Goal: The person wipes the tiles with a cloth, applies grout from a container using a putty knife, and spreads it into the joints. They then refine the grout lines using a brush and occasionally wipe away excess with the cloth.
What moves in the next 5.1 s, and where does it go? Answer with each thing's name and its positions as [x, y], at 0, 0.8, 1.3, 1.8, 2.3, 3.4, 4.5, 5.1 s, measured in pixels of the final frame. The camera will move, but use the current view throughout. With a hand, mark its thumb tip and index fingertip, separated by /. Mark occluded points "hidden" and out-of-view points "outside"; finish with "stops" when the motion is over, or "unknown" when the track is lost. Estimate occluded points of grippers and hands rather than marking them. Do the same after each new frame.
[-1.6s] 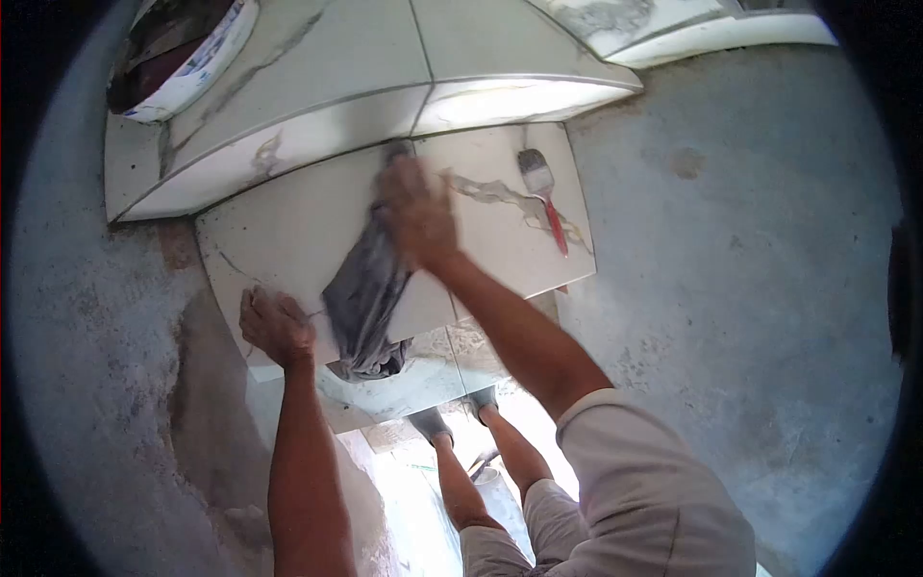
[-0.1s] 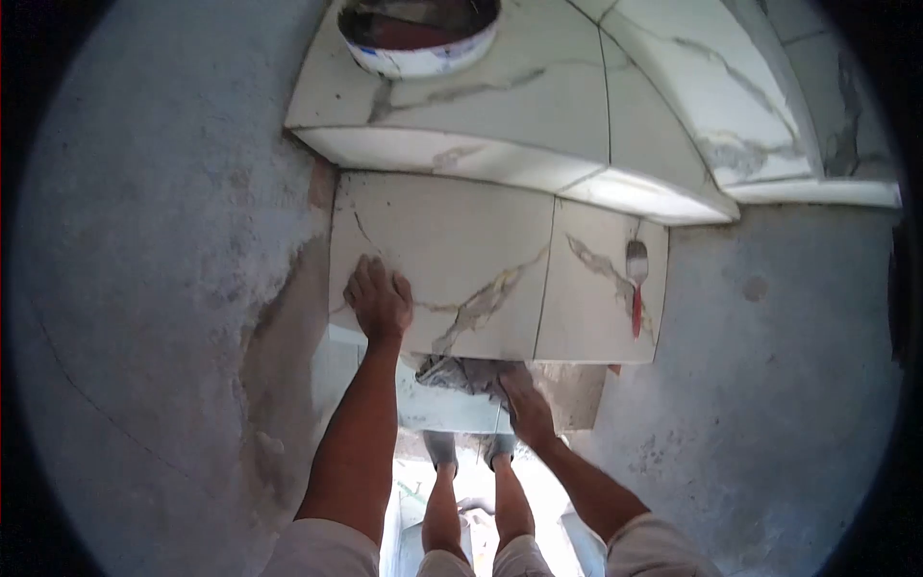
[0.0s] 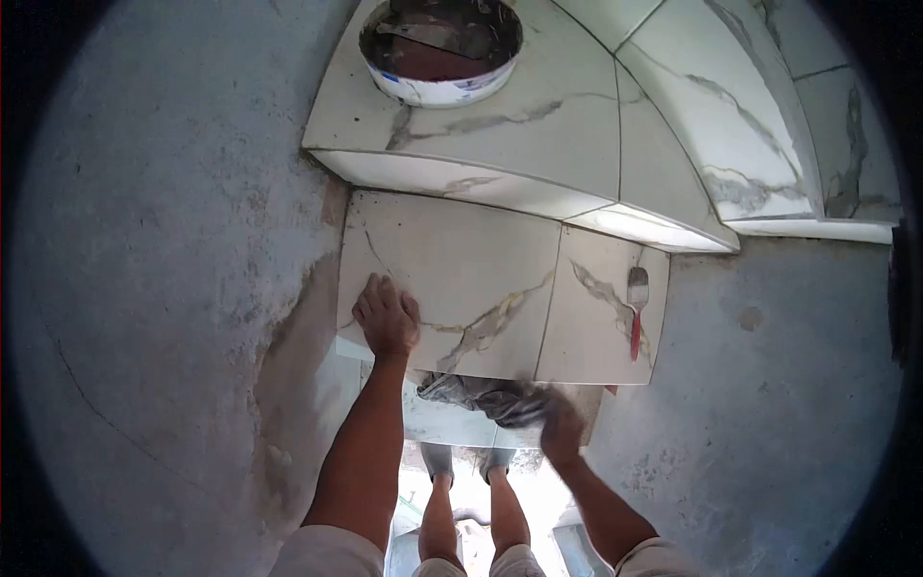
gray cloth: [490, 398] [481, 360] stops
red plastic scraper: [430, 61] [430, 61] [430, 61] [430, 61] outside [582, 1] hidden hidden
metal putty knife: [437, 36] [406, 41] [422, 13] [447, 6] hidden outside hidden hidden
right hand: [548, 397]/[545, 381] [422, 22]/[436, 7] [420, 13]/outside outside outside outside [454, 38]/[471, 43] [476, 57]/[487, 58]

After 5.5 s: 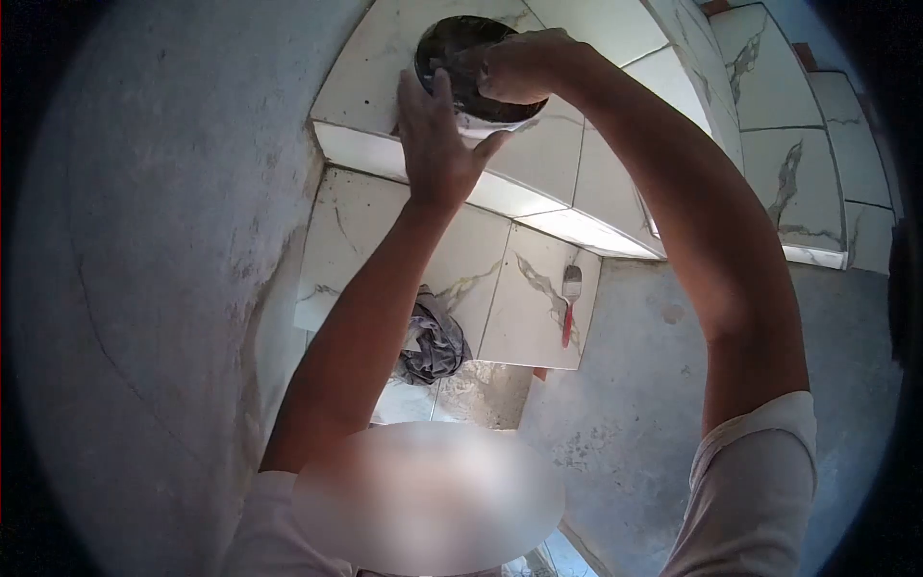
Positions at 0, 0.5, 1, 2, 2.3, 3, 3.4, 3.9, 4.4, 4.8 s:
red plastic scraper: hidden [516, 74] [535, 146] [554, 247] [541, 236] [543, 247] [533, 235] [538, 234] [523, 238] [527, 234]
left hand: [504, 131]/[446, 71] [507, 129]/[451, 78] [503, 129]/[453, 74] [370, 347]/[348, 331] [355, 379]/[344, 365] [369, 334]/[355, 318] stops
right hand: [500, 86]/[485, 64] [494, 76]/[510, 70] [497, 77]/[492, 74] [543, 262]/[531, 250] [537, 247]/[519, 239] [535, 259]/[527, 244] [526, 254]/[517, 235] [533, 254]/[524, 236] [514, 253]/[512, 246] [519, 255]/[511, 237]

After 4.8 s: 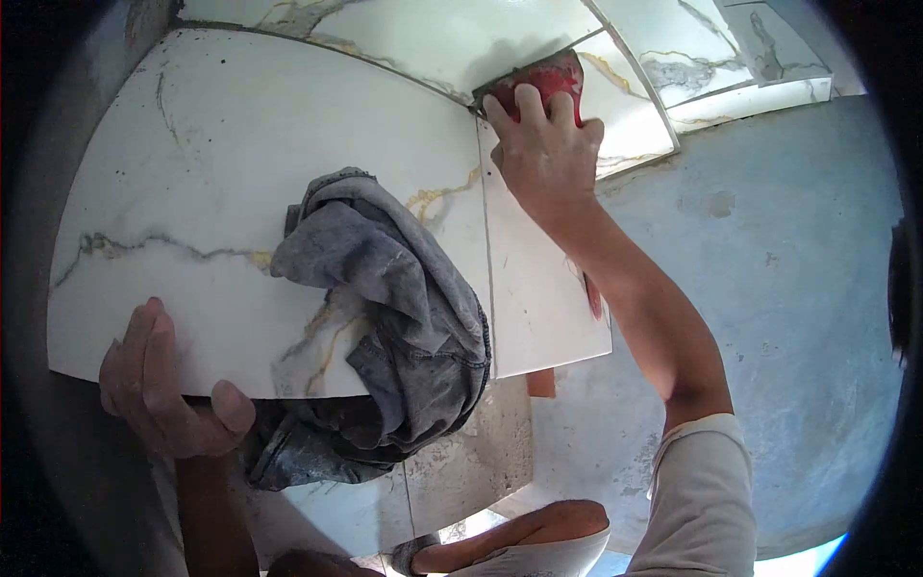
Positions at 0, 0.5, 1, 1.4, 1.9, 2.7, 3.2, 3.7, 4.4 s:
red plastic scraper: [538, 84] [551, 99] [559, 81] [525, 81] [521, 82] [546, 104] [564, 102] [552, 83] [554, 74]
right hand: [517, 143]/[501, 108] [531, 154]/[517, 119] [534, 132]/[534, 108] [508, 137]/[496, 111] [506, 135]/[497, 113] [524, 155]/[515, 125] [544, 155]/[535, 122] [535, 139]/[523, 110] [540, 126]/[529, 93]

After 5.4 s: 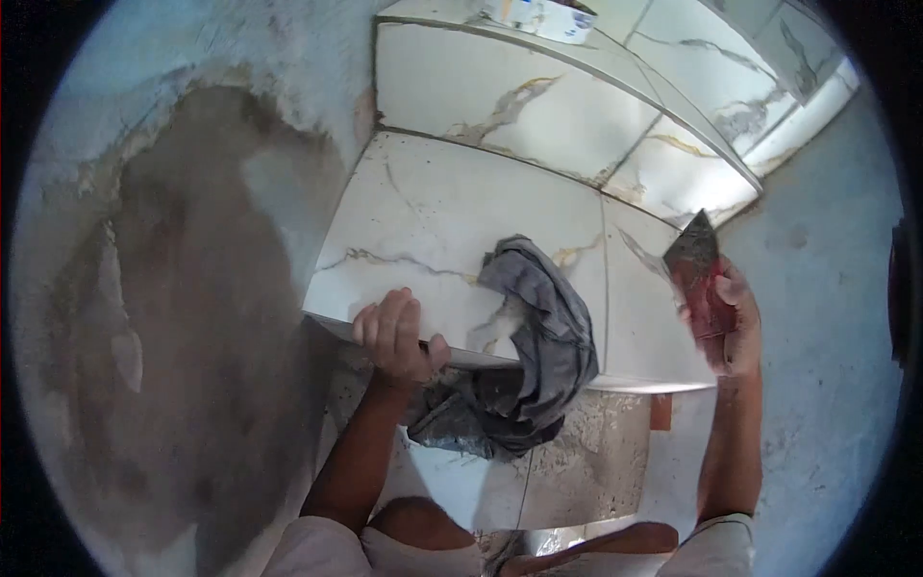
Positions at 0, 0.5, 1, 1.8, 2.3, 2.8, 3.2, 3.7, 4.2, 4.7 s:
gray cloth: [531, 346] [531, 346] [531, 346] [531, 346] [531, 346] [561, 393] [668, 437] [734, 290] [596, 115] [642, 202]
red plastic scraper: [701, 277] [707, 288] outside outside [591, 6] stops
paintbrush with red handle: [691, 321] [691, 321] [691, 321] [691, 321] [694, 279] [627, 430] [623, 448] [597, 432] stops
left hand: [434, 330]/[412, 297] [454, 234]/[439, 211] [540, 6]/outside [541, 11]/outside [573, 109]/[534, 61] [610, 337]/[612, 301] [749, 447]/[775, 398] [704, 311]/[695, 277] [473, 297]/[451, 246] [464, 298]/[435, 248]
right hand: [703, 279]/[688, 253] [758, 290]/[714, 252] outside outside [696, 306]/[710, 290] [665, 444]/[662, 428] [625, 456]/[638, 418] [800, 273]/[802, 256] [522, 91]/[513, 44] [624, 141]/[618, 119]

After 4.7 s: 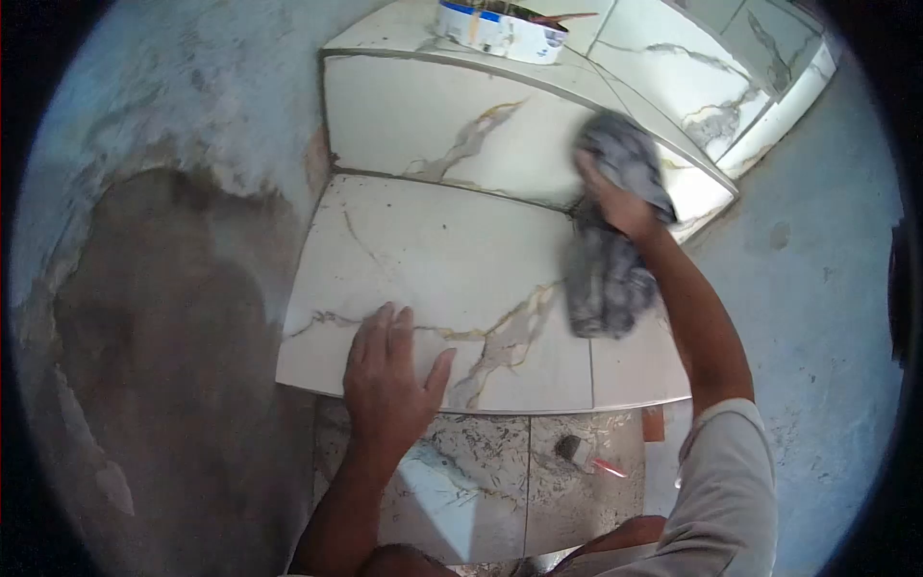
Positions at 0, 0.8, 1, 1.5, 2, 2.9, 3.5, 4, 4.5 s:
gray cloth: [617, 224] [425, 153] [448, 173] [516, 257] [478, 256] [494, 293] [483, 229] [495, 227] [500, 219]
left hand: [440, 355]/[405, 308] [450, 351]/[415, 307] [441, 349]/[407, 308] [453, 203]/[409, 188] [381, 196]/[341, 206] [342, 224]/[326, 234] [333, 183]/[329, 197] [346, 168]/[338, 181] [345, 170]/[336, 180]
right hand: [594, 162]/[587, 138] [352, 155]/[337, 129] [360, 175]/[337, 151] [628, 23]/[627, 37] [587, 69]/[602, 68] [576, 71]/[595, 70] [577, 75]/[597, 74] unknown

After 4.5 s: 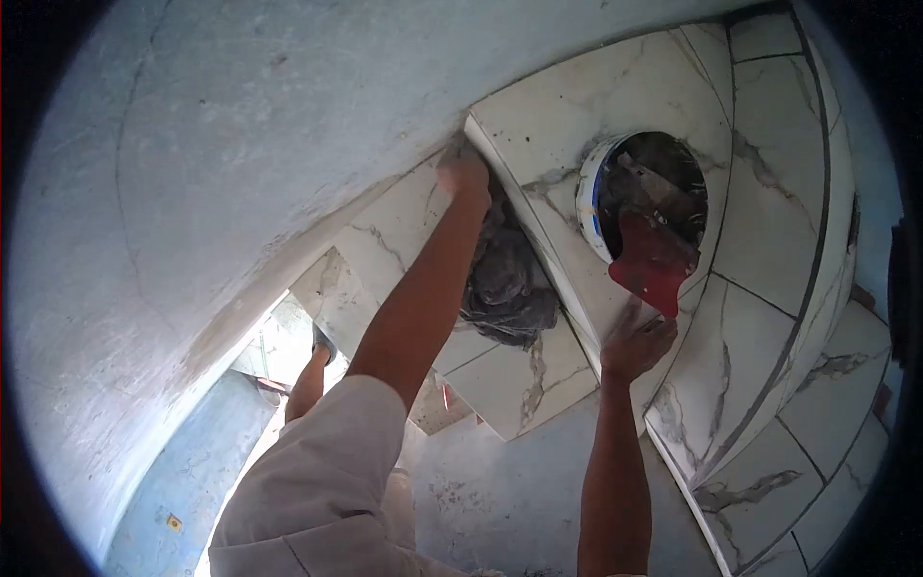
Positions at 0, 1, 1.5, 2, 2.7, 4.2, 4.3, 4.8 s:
gray cloth: [505, 277] [483, 287] [481, 285] [482, 301] [459, 328] [484, 315] stops
metal putty knife: [653, 185] [653, 185] [672, 170] [631, 239] [600, 246] [470, 170] stops
left hand: [470, 144]/[465, 138] [420, 228]/[411, 213] [423, 228]/[413, 215] [433, 240]/[418, 218] [625, 138]/[615, 147] [424, 275]/[419, 241] stops
right hand: [634, 292]/[666, 300] [722, 296]/[732, 291] [681, 171]/[687, 158] [599, 275]/[621, 267] [543, 296]/[587, 272] [462, 196]/[469, 186] [460, 192]/[468, 176] [456, 192]/[467, 176]

